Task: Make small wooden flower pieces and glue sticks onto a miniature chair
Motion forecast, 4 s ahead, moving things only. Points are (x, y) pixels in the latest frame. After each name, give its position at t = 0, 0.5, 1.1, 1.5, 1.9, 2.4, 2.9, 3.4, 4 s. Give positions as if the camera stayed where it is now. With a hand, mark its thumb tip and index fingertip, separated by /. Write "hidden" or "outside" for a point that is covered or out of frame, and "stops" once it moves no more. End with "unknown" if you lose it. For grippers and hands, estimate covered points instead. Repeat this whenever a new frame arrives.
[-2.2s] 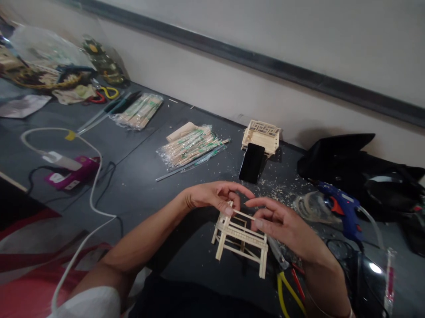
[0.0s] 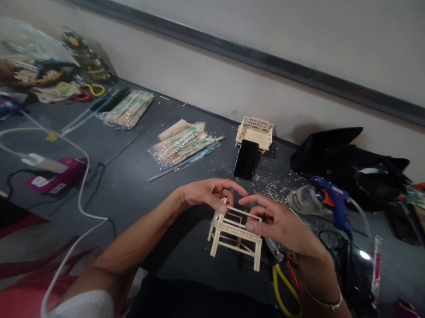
miniature wooden stick chair frame: (235, 233) (236, 234) (236, 233) (237, 241) (236, 270) (233, 287) (232, 289) (232, 283) (232, 285)
left hand: (227, 213)/(247, 197) (228, 213)/(248, 197) (241, 218)/(254, 200) (248, 229)/(255, 209) (240, 261)/(252, 232) (242, 292)/(253, 252) (255, 312)/(275, 263) (254, 304)/(277, 263) (254, 303)/(279, 267)
right hand: (244, 227)/(238, 207) (243, 222)/(238, 206) (260, 208)/(255, 199) (275, 227)/(268, 213) (263, 285)/(254, 278) (253, 311)/outside stops

